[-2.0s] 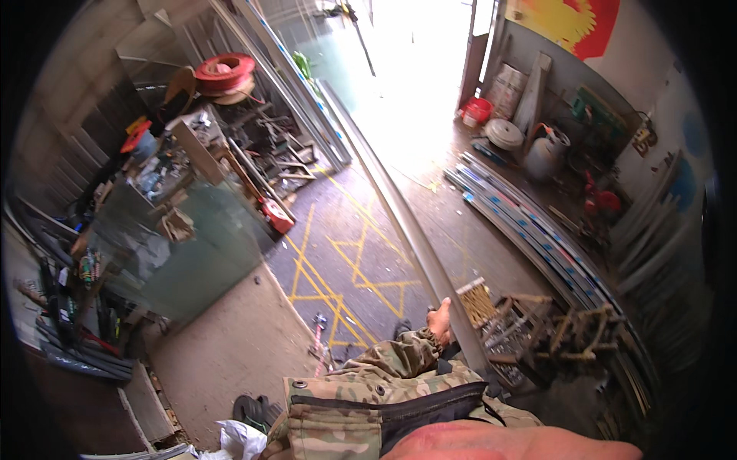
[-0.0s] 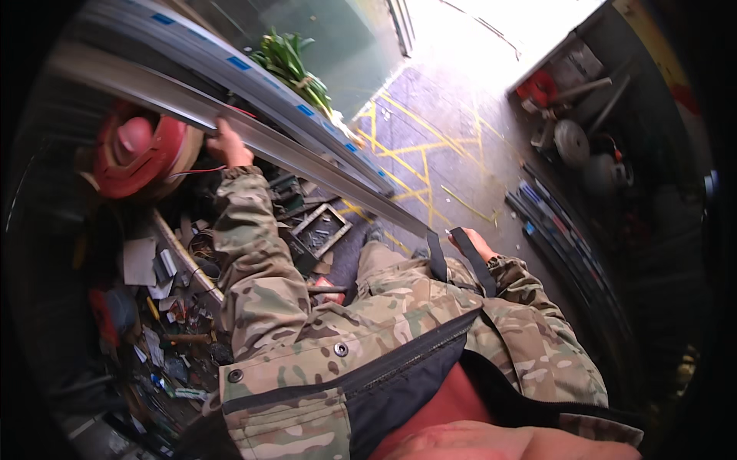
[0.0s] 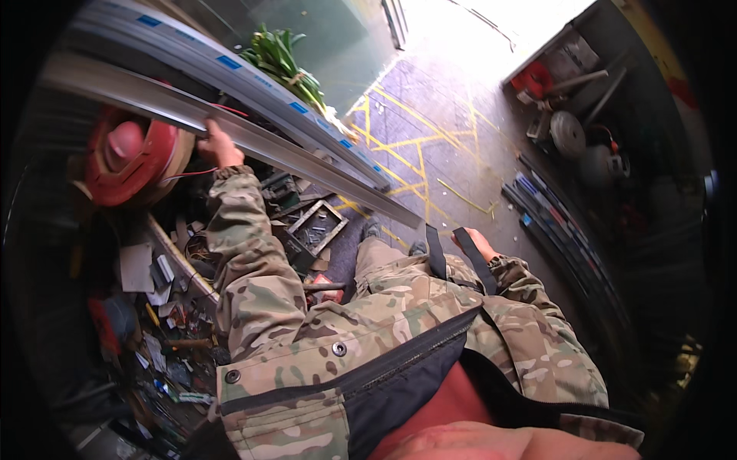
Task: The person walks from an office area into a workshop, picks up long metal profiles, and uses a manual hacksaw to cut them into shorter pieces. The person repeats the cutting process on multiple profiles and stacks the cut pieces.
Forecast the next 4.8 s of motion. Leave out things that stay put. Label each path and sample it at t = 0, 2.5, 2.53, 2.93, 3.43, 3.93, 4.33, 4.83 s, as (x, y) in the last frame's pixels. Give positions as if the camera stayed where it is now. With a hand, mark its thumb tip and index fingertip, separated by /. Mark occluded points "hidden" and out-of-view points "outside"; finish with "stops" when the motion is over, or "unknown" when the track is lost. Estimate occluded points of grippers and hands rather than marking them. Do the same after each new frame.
left hand: (208, 119)/(214, 127) (487, 231)/(466, 226) (493, 238)/(471, 231) (552, 322)/(547, 310) (553, 369)/(551, 359) (549, 353)/(546, 343) (539, 363)/(537, 354) (523, 377)/(521, 368)
right hand: (453, 240)/(457, 242) (439, 388)/(433, 390) (435, 390)/(430, 391) (429, 395)/(427, 396) (464, 413)/(461, 413) (463, 409)/(459, 405) (447, 421)/(444, 419) (455, 430)/(451, 427)

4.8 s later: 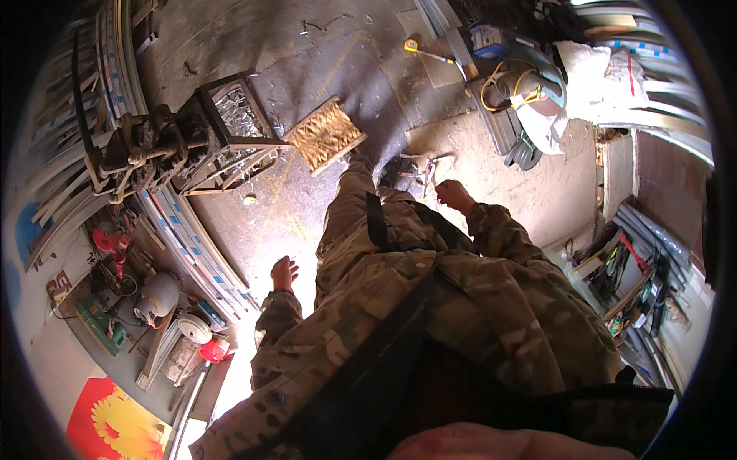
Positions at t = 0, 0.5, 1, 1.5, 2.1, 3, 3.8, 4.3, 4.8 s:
left hand: (285, 255)/(287, 256) (295, 187)/(299, 189) (288, 153)/(293, 159) (298, 85)/(304, 92) (204, 14)/(215, 19) outside outside outside outside
right hand: (436, 187)/(437, 193) (432, 91)/(437, 100) (430, 40)/(438, 47) outside outside outside outside outside outside

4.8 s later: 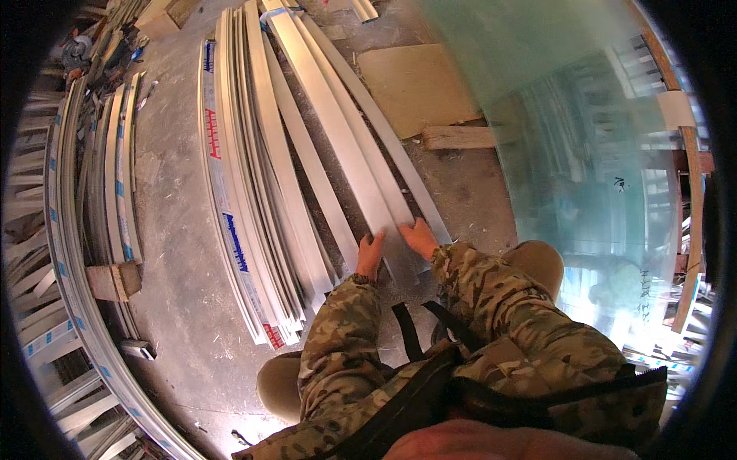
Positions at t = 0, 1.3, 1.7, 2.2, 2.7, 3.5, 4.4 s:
left hand: (381, 232)/(371, 236) (394, 228)/(386, 230) (448, 215)/(415, 196) unknown
right hand: (400, 225)/(415, 219) (410, 206)/(398, 217) (455, 203)/(437, 222) unknown

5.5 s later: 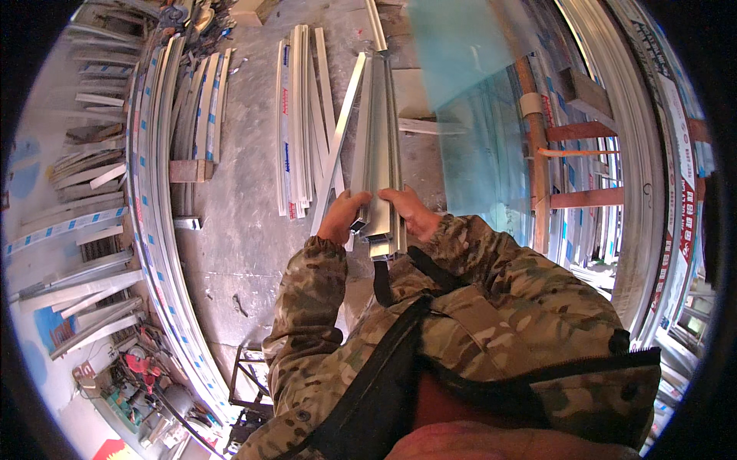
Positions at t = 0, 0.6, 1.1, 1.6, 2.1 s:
bundle of aluminium profiles: (378, 144) (353, 199) (344, 307) (331, 374) (318, 356)
left hand: (367, 192)/(370, 193) (344, 263)/(335, 247) (326, 369)/(316, 345) (289, 415)/(306, 375) (334, 399)/(285, 353)
right hand: (382, 192)/(378, 195) (349, 250)/(340, 253) (332, 342)/(326, 341) (342, 369)/(329, 370) (353, 345)/(329, 337)

